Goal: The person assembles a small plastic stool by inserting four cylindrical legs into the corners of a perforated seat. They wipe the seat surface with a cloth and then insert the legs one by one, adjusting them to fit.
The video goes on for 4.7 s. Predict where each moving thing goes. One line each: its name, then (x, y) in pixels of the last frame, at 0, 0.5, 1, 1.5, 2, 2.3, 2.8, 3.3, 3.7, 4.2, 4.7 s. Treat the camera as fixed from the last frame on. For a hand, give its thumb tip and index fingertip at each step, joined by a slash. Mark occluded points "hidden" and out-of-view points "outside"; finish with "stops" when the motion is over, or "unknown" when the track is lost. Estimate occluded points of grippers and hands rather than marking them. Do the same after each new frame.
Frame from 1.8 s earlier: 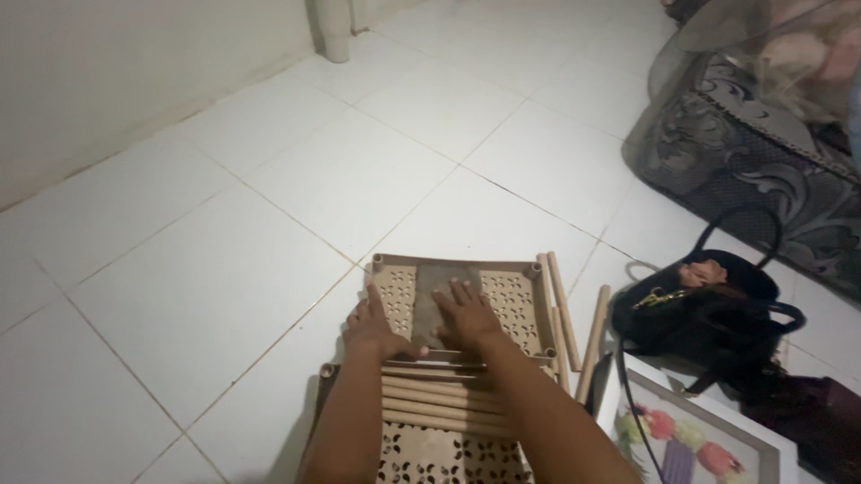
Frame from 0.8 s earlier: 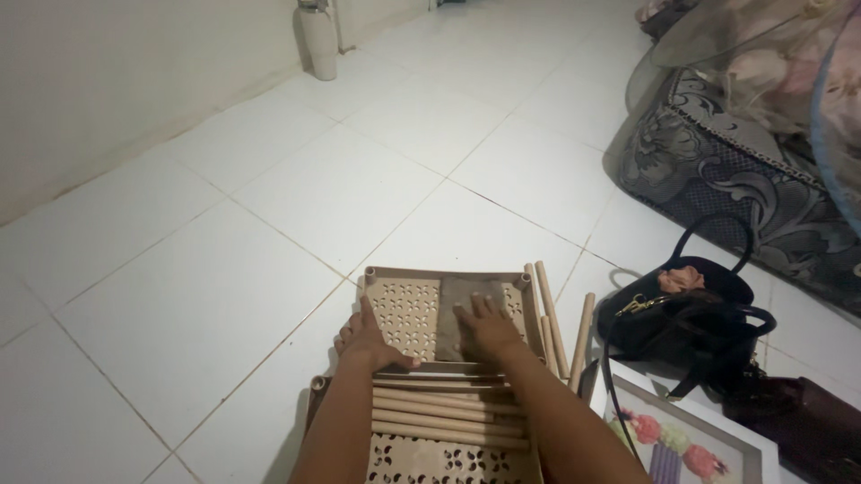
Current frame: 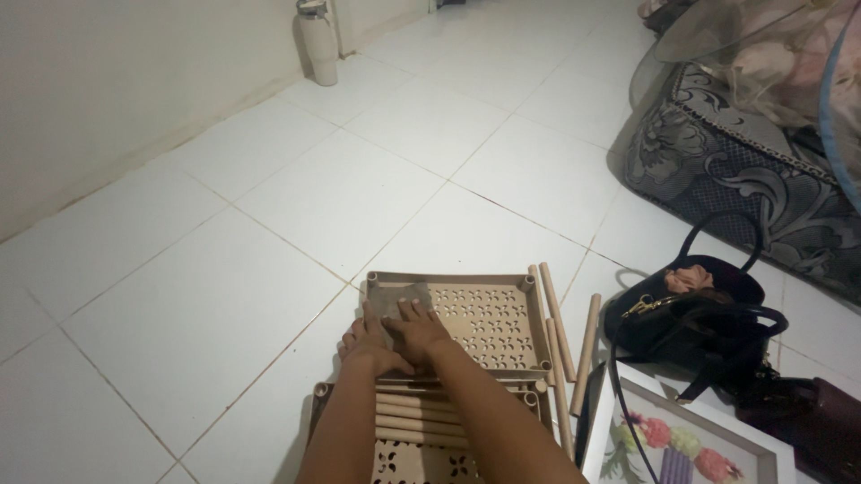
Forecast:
grey-brown cloth: (398, 315) (450, 319) (493, 318) (471, 318) (396, 313) (398, 312) (460, 316) (493, 319) (464, 316) (395, 313) (414, 313)
right hand: (395, 352)/(384, 318) (444, 354)/(437, 311) (493, 348)/(478, 311) (472, 357)/(454, 312) (392, 350)/(379, 315) (395, 356)/(380, 316) (458, 351)/(447, 308) (491, 346)/(479, 310) (453, 358)/(446, 311) (398, 355)/(382, 316) (412, 352)/(400, 310)

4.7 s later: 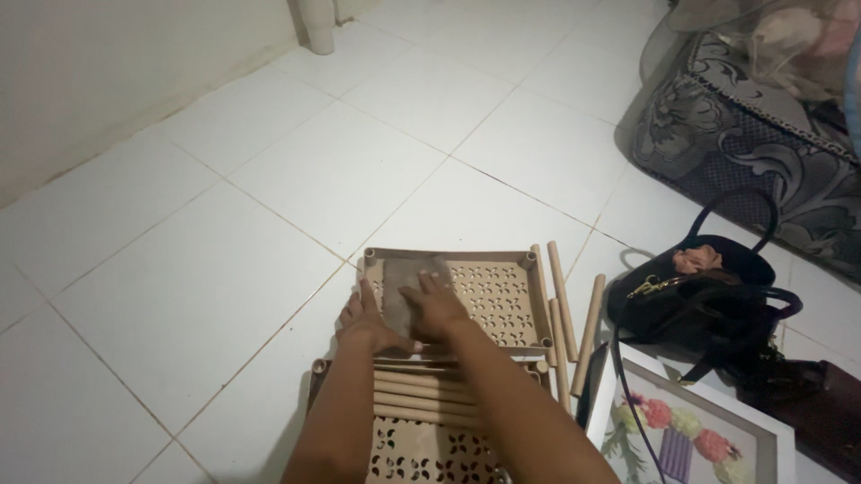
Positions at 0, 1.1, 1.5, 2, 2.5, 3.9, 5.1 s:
beige perforated plastic tray: (453, 301) (449, 300) (451, 300) (452, 300) (448, 301) (451, 304) (442, 320)
grey-brown cloth: (413, 292) (475, 296) (404, 294) (400, 294) (494, 298) (437, 300) (489, 318)
left hand: (416, 352)/(358, 279) (414, 350)/(357, 275) (413, 352)/(358, 279) (414, 352)/(355, 276) (412, 351)/(352, 276) (414, 353)/(355, 279) (387, 340)/(339, 299)
right hand: (411, 330)/(399, 288) (461, 325)/(458, 284) (391, 331)/(378, 298) (400, 334)/(383, 298) (484, 326)/(477, 285) (429, 337)/(420, 296) (476, 344)/(475, 307)

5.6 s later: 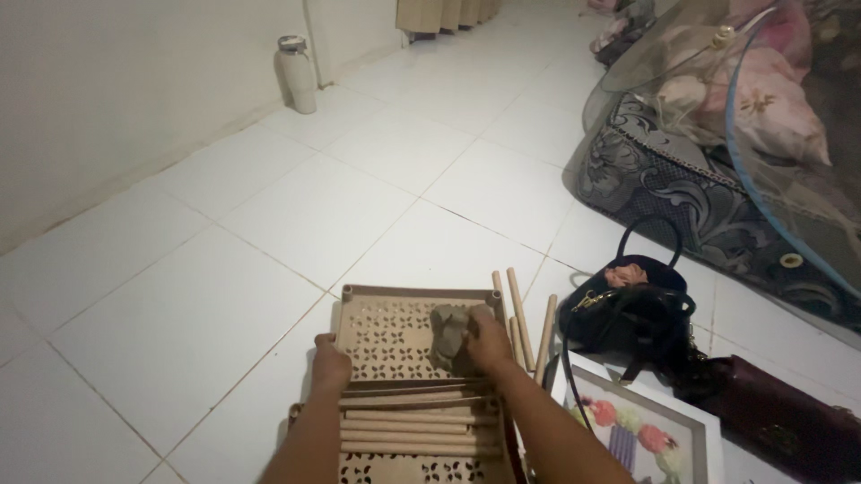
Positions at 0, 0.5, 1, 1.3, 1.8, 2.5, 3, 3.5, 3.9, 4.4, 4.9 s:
beige perforated plastic tray: (418, 337) (409, 306) (404, 330) (407, 333) (399, 362) (400, 353) (411, 350) (412, 362) (412, 359) (412, 372) (415, 364)
grey-brown cloth: (455, 337) (485, 275) (477, 317) (477, 324) (471, 395) (476, 344) (409, 345) (369, 359) (477, 353) stops
left hand: (340, 354)/(330, 338) (324, 310)/(324, 299) (337, 340)/(320, 309) (324, 324)/(329, 329) (374, 355)/(372, 361) (382, 375)/(369, 381) (386, 373)/(371, 390) (353, 378)/(363, 378) (367, 391)/(365, 387) (360, 387)/(318, 418) (315, 359)/(308, 382)
right hand: (464, 333)/(466, 314) (501, 270)/(508, 255) (480, 297)/(481, 282) (484, 307)/(485, 292) (486, 380)/(485, 367) (459, 360)/(465, 330) (396, 371)/(401, 342) (362, 378)/(358, 356) (454, 364)/(466, 352) (464, 373)/(473, 359) (462, 373)/(474, 346)

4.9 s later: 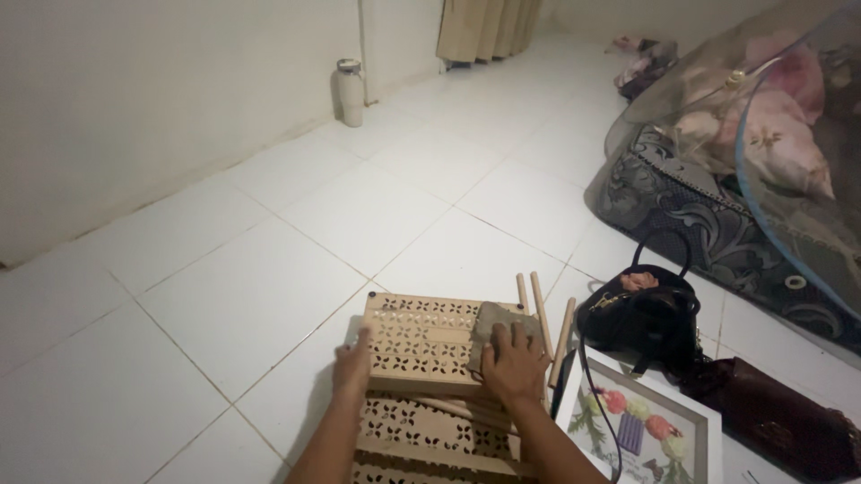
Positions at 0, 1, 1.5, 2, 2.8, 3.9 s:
grey-brown cloth: (504, 337) (385, 311) (397, 311) (510, 329) (461, 332) (423, 333)
left hand: (365, 326)/(354, 349) (378, 345)/(361, 329) (375, 345)/(363, 332) (370, 342)/(359, 329) (367, 333)/(363, 322) (369, 336)/(364, 322)
right hand: (488, 350)/(499, 329) (375, 315)/(375, 303) (392, 316)/(391, 301) (491, 342)/(511, 322) (446, 341)/(457, 314) (407, 344)/(420, 315)

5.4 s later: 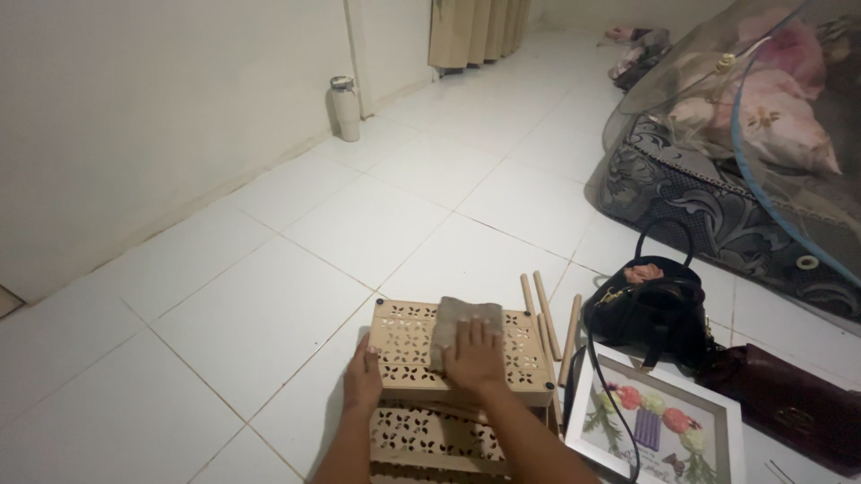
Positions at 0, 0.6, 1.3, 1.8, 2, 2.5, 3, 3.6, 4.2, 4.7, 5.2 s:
grey-brown cloth: (467, 335) (402, 336) (475, 337) (523, 340) (522, 341) (477, 339) (402, 335) (428, 335) (529, 337) (522, 338) (465, 342)
right hand: (445, 342)/(464, 318) (388, 356)/(395, 325) (454, 344)/(469, 320) (508, 351)/(522, 326) (507, 350)/(520, 325) (458, 345)/(472, 320) (385, 355)/(393, 326) (402, 352)/(417, 321) (504, 344)/(523, 321) (496, 344)/(515, 320) (436, 350)/(452, 324)

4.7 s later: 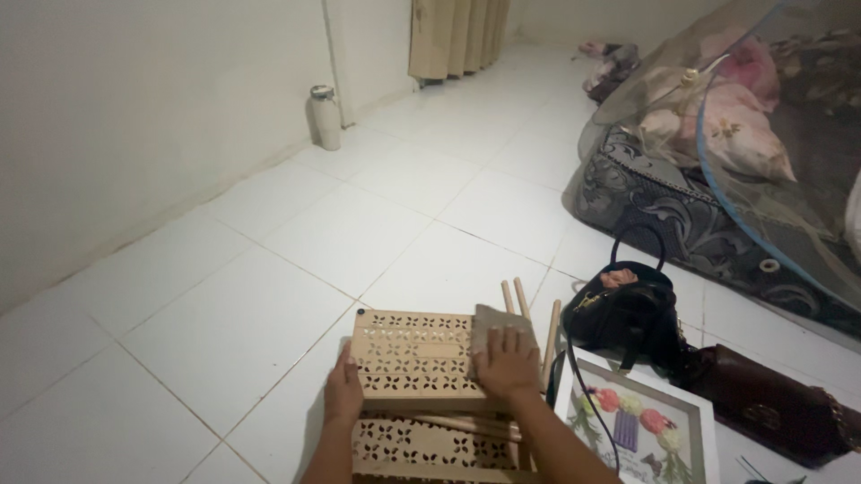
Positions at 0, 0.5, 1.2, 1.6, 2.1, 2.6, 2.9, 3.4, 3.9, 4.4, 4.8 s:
grey-brown cloth: (502, 343) (445, 348) (393, 347) (448, 347) (502, 349) (484, 349) (430, 350) (388, 353) (452, 350) (508, 352) (492, 349)
right hand: (477, 350)/(495, 326) (416, 358)/(433, 331) (373, 367)/(379, 339) (427, 352)/(436, 328) (483, 354)/(495, 329) (458, 351)/(472, 328) (403, 362)/(417, 335) (368, 379)/(373, 348) (425, 357)/(436, 332) (491, 360)/(501, 334) (466, 353)/(480, 331)

